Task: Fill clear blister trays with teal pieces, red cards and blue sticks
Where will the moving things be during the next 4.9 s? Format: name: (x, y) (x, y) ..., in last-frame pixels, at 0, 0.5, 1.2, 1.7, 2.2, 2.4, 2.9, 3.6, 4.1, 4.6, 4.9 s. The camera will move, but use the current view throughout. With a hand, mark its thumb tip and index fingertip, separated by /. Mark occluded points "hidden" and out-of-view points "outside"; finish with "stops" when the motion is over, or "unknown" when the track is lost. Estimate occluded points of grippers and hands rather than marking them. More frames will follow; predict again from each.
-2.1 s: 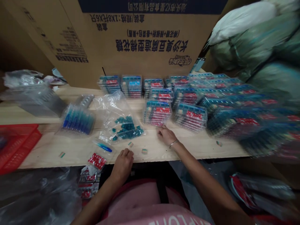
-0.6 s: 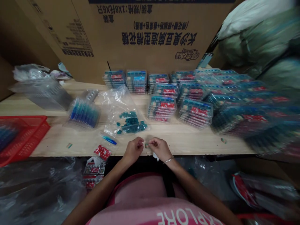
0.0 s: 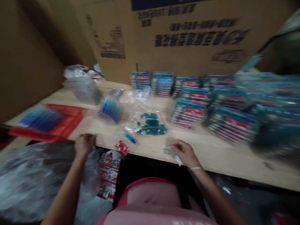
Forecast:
small green striped eraser: (106, 133) (110, 133) (168, 148) (167, 150) (170, 148) (170, 148) (168, 146) (168, 147) (169, 145) (166, 143) (166, 145)
small green striped eraser: (167, 150) (169, 150) (171, 149) (170, 152) (172, 150) (173, 150) (175, 148) hidden hidden hidden hidden
crumpled white tissue: (179, 161) (178, 163) (178, 166) (178, 168) (180, 164) (182, 164) (189, 164) (178, 163) (175, 162) (169, 161) (170, 163)
left hand: (97, 136)/(96, 137) (114, 135)/(111, 136) (168, 150)/(169, 150) (166, 152)/(168, 150) (171, 149)/(169, 146) (172, 148)/(170, 145) (171, 149)/(170, 145) (171, 150)/(169, 144) (170, 147)/(168, 143) (168, 146)/(164, 143) (163, 147)/(160, 144)
right hand: (173, 147)/(173, 148) (171, 150)/(169, 151) (171, 149)/(168, 149) (170, 154)/(169, 153) (172, 149)/(173, 151) (174, 149)/(173, 151) (176, 149)/(176, 150) (172, 147)/(170, 147) (170, 146)/(173, 150) (168, 145)/(168, 141) (167, 147)/(166, 144)

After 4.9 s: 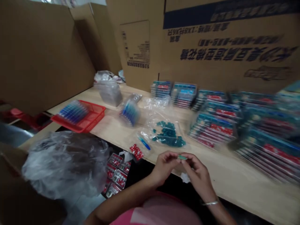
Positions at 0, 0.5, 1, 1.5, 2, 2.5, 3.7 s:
clear blister tray with blue pen and red card: (138, 146) (145, 157) (199, 172) (200, 170) (200, 169) (206, 169) hidden
small green striped eraser: (181, 157) (187, 163) (216, 172) (183, 169) (183, 167) (189, 164) hidden
crumpled white tissue: (185, 178) (205, 188) (227, 198) (234, 199) (241, 200) (248, 200) outside
left hand: (178, 159)/(175, 155) (130, 151)/(130, 147) (179, 165)/(182, 163) (178, 171)/(183, 166) (179, 170)/(183, 166) (185, 168)/(190, 161) outside/(285, 172)
right hand: (182, 159)/(181, 156) (189, 165)/(185, 162) (216, 174)/(213, 169) (187, 169)/(182, 168) (188, 167)/(185, 167) (250, 172)/(239, 167) outside

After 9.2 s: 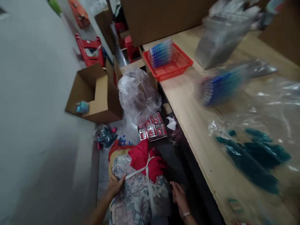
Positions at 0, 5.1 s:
left hand: (120, 183)/(122, 176) (207, 70)/(207, 67)

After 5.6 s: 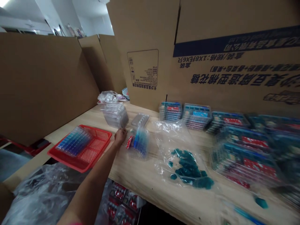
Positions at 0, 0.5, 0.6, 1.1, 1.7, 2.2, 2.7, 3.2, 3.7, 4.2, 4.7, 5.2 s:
clear blister tray with blue pen and red card: (135, 137) (135, 137) (135, 137) (136, 136) (124, 135) (149, 190) (172, 205) (173, 196) (179, 195) stops
small green striped eraser: hidden hidden hidden hidden hidden (135, 195) (162, 206) (162, 206) (162, 206) (165, 205) hidden hidden
left hand: (127, 131)/(126, 132) (127, 133)/(126, 134) (130, 135)/(128, 134) (127, 134)/(127, 132) (120, 134)/(118, 136) (144, 200)/(134, 198) outside (126, 141)/(129, 142) (134, 165)/(135, 165) (160, 204)/(159, 189) (159, 203)/(158, 192) (161, 205)/(162, 198)

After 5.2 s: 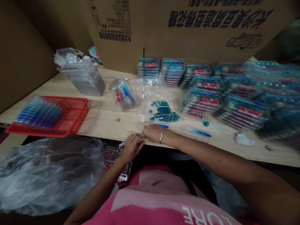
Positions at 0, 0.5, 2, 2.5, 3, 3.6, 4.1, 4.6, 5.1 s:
small green striped eraser: hidden hidden (136, 131) (138, 135) (138, 135) (111, 135) (141, 125) hidden hidden
left hand: (143, 142)/(144, 138) (143, 142)/(144, 138) (137, 134)/(133, 133) (139, 137)/(137, 134) (139, 138)/(135, 131) (115, 136)/(108, 134) (140, 134)/(135, 125) (144, 141)/(143, 126) (137, 133)/(138, 126)

